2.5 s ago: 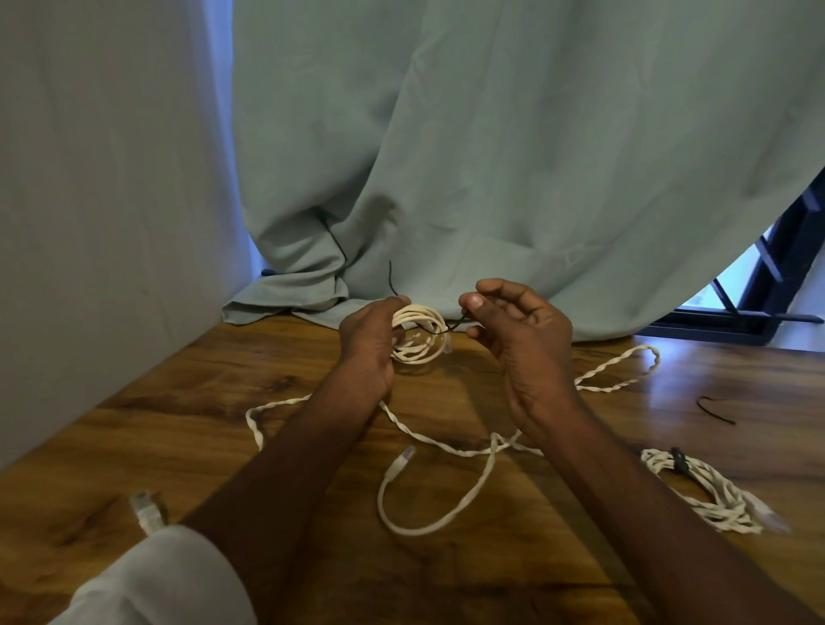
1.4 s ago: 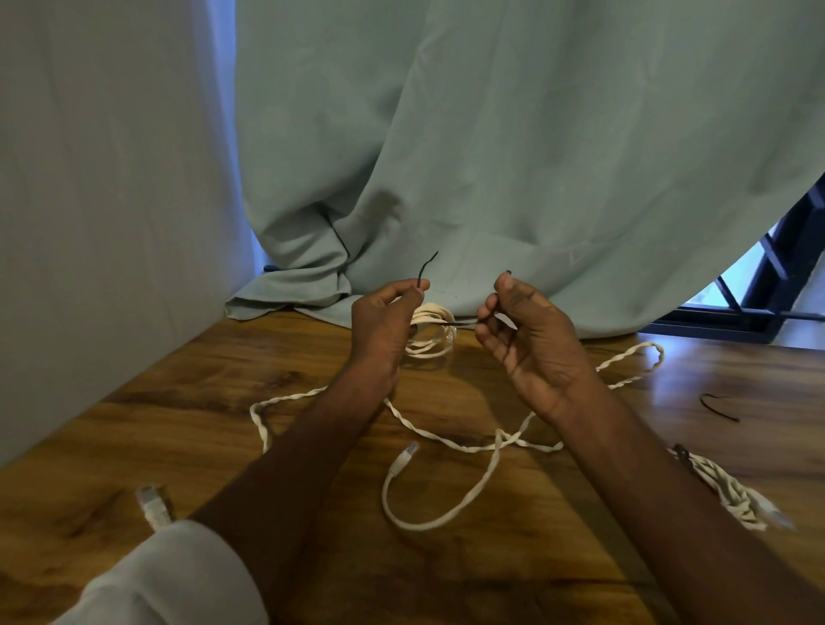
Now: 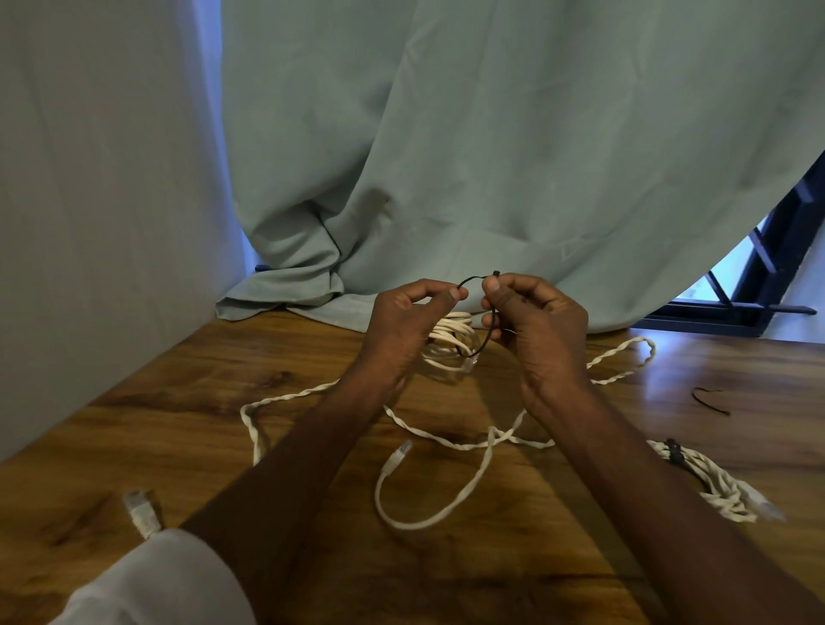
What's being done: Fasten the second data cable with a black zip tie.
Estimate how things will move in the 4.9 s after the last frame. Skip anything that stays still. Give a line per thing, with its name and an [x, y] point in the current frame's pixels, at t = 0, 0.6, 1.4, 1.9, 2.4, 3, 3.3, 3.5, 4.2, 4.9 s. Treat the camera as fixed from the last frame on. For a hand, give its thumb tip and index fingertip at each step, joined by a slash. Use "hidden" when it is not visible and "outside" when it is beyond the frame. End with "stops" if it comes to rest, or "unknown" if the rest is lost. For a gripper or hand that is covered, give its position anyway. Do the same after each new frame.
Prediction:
small coiled white data cable: [450, 341] [458, 348] [465, 357] [427, 337] [423, 318] [436, 319] [438, 311] [439, 317] [435, 311] [476, 337]
black zip tie: [482, 345] [489, 344] [459, 342] [475, 312] [458, 316] [463, 306] [468, 302] [456, 297] [439, 301] [491, 303]
left hand: [455, 289]/[462, 290] [468, 301]/[472, 303] [468, 300]/[484, 304] [417, 292]/[425, 306] [402, 260]/[414, 304] [426, 271]/[425, 294] [423, 268]/[432, 278] [431, 279]/[435, 284] [426, 274]/[435, 275] [474, 291]/[472, 304]
right hand: [489, 286]/[490, 283] [491, 291]/[492, 288] [483, 296]/[484, 293] [537, 252]/[545, 257] [451, 321]/[458, 309] [459, 312]/[469, 321] [467, 308]/[470, 312] [459, 308]/[458, 309] [448, 310]/[442, 310] [522, 282]/[503, 278]

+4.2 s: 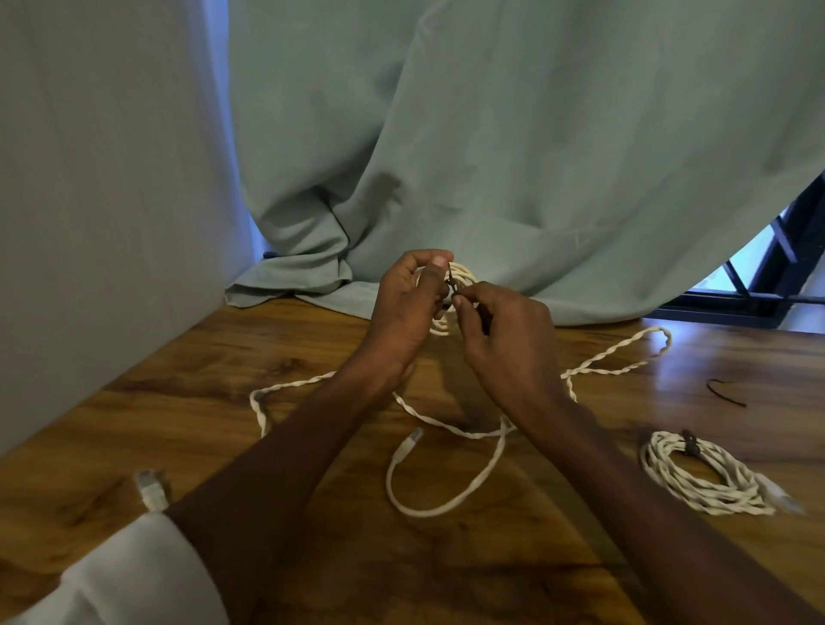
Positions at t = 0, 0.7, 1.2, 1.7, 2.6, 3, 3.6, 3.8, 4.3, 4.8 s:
small coiled white data cable: [446, 298] [489, 325] [442, 291] [451, 307] [485, 334] [472, 314] [448, 313] [443, 322] [430, 329] [435, 339]
black zip tie: [451, 287] [504, 290] [441, 275] [470, 286] [485, 302] [462, 280] [447, 282] [453, 296] [434, 317] [426, 325]
left hand: [438, 260]/[447, 261] [487, 277]/[485, 290] [425, 253]/[433, 259] [450, 274]/[452, 272] [476, 311]/[494, 290] [446, 294]/[466, 274] [445, 285]/[448, 278] [440, 289]/[450, 285] [431, 301]/[438, 296] [435, 312]/[442, 305]
right hand: [461, 297]/[454, 297] [536, 269]/[517, 264] [470, 331]/[456, 310] [510, 285]/[492, 272] [491, 308]/[479, 310] [491, 278]/[486, 278] [458, 305]/[464, 281] [463, 314]/[461, 281] [452, 323]/[442, 302] [457, 333]/[439, 310]

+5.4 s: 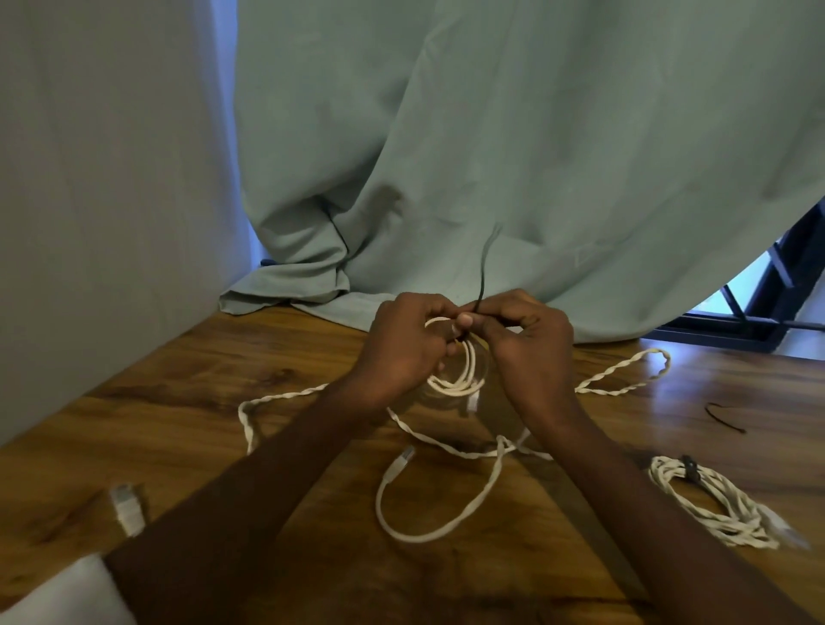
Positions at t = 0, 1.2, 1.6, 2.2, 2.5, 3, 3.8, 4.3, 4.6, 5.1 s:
small coiled white data cable: [456, 362] [447, 346] [430, 350] [435, 357] [443, 361] [467, 376] [460, 356] [438, 355] [441, 348] [449, 346]
black zip tie: [477, 303] [440, 316] [429, 323] [429, 317] [448, 320] [478, 334] [444, 315] [437, 319] [439, 315] [454, 316]
left hand: [454, 324]/[459, 316] [434, 320]/[441, 303] [433, 320]/[430, 332] [433, 309]/[451, 331] [444, 309]/[449, 334] [467, 346]/[461, 344] [441, 329]/[447, 306] [441, 334]/[440, 323] [430, 327]/[442, 322] [445, 326]/[451, 321]
right hand: [470, 316]/[465, 308] [458, 319]/[472, 288] [452, 334]/[442, 327] [437, 343]/[437, 318] [461, 317]/[458, 314] [480, 318]/[475, 333] [456, 318]/[466, 302] [452, 337]/[453, 318] [457, 332]/[450, 319] [471, 309]/[475, 301]

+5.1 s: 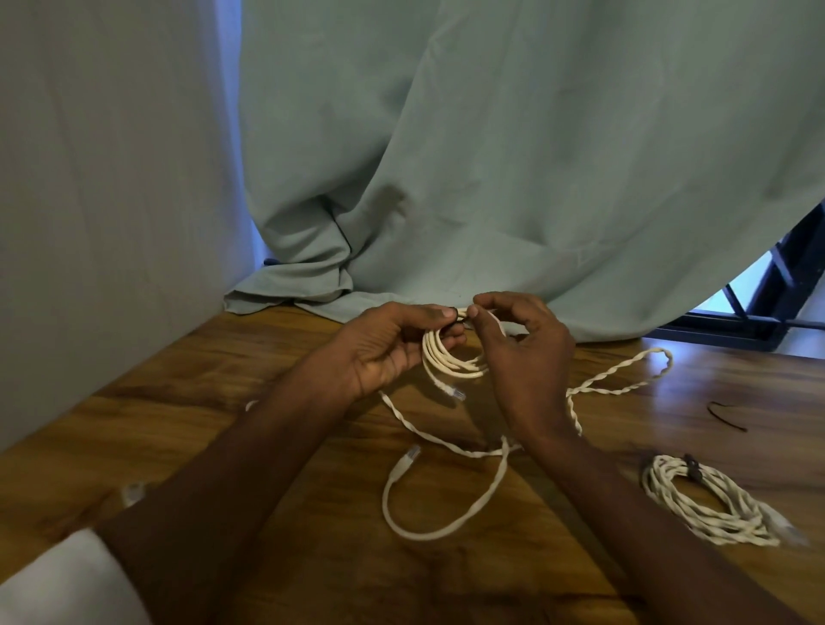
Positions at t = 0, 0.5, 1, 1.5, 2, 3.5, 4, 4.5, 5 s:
small coiled white data cable: [454, 345] [461, 342] [462, 337] [458, 330] [459, 339] [467, 334] [472, 335] [474, 332] [476, 324]
black zip tie: [459, 316] [461, 310] [458, 308] [454, 304] [463, 313] [464, 307] [467, 305] [468, 305] [467, 297]
left hand: [450, 326]/[455, 321] [455, 321]/[459, 315] [455, 320]/[455, 312] [449, 314]/[455, 309] [452, 318]/[457, 313] [460, 319]/[459, 309] [466, 319]/[466, 309] [467, 317]/[478, 307] [468, 311]/[476, 300]
right hand: [475, 310]/[479, 302] [481, 305]/[482, 298] [473, 321]/[482, 317] [474, 318]/[473, 302] [480, 312]/[476, 299] [483, 314]/[480, 300] [490, 310]/[485, 297] [498, 317]/[487, 300] [493, 302]/[494, 295]

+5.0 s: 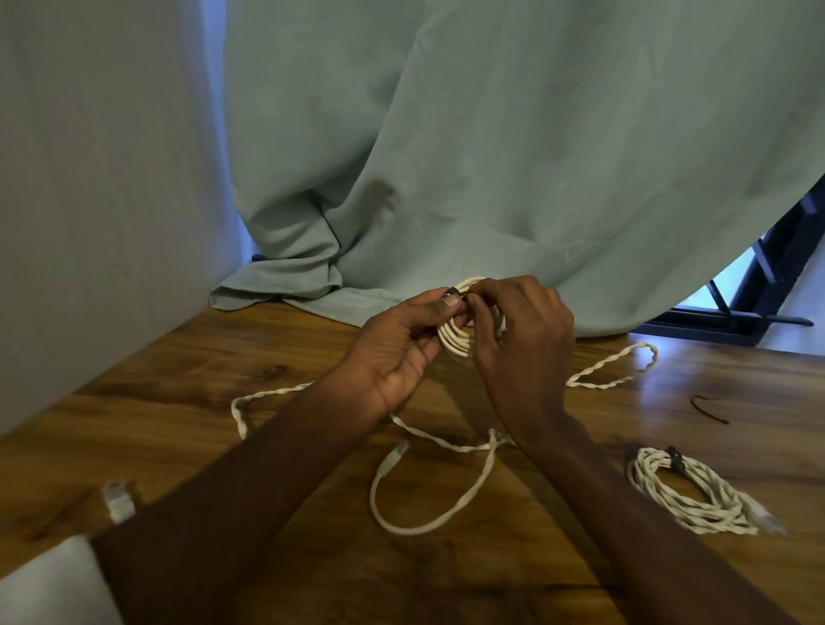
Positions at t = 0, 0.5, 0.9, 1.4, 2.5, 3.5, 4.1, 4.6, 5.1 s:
small coiled white data cable: [464, 320] [456, 336] [458, 325] [462, 337] [459, 341] [458, 342] [449, 355] [446, 344] [452, 347]
black zip tie: [455, 292] [453, 299] [454, 301] [457, 304] [457, 308] [455, 313] [446, 324] [442, 318] [444, 318]
left hand: [456, 306]/[464, 296] [450, 313]/[454, 304] [445, 311]/[449, 304] [453, 317]/[457, 309] [447, 318]/[455, 313] [447, 320]/[456, 313] [433, 335]/[446, 324] [433, 323]/[443, 319] [432, 319]/[441, 318]
right hand: [480, 297]/[482, 291] [468, 308]/[469, 299] [471, 307]/[474, 301] [473, 307]/[474, 305] [467, 309]/[471, 305] [464, 310]/[470, 307] [449, 326]/[452, 323] [458, 320]/[463, 297] [456, 324]/[455, 310]

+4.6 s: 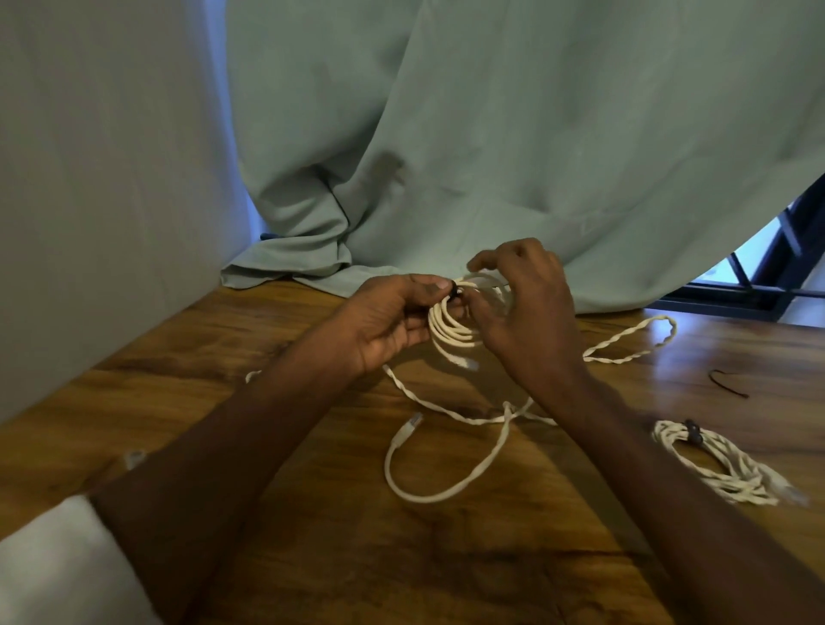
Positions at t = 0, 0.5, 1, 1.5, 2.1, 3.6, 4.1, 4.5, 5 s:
small coiled white data cable: [459, 317] [465, 321] [465, 320] [471, 320] [469, 321] [468, 315] [468, 320] [465, 316] [481, 314]
black zip tie: [455, 291] [457, 291] [464, 285] [469, 286] [462, 286] [467, 277] [467, 284] [464, 278] [475, 280]
left hand: [446, 296]/[456, 292] [444, 292]/[453, 291] [457, 289]/[463, 282] [452, 281]/[467, 275] [450, 284]/[461, 278] [456, 280]/[466, 277] [454, 286]/[465, 283] [454, 282]/[462, 282] [463, 287]/[470, 281]
right hand: [471, 292]/[476, 270] [469, 297]/[468, 282] [484, 290]/[477, 282] [485, 287]/[478, 278] [482, 285]/[478, 274] [474, 284]/[469, 270] [480, 286]/[479, 272] [479, 280]/[478, 269] [489, 284]/[490, 260]

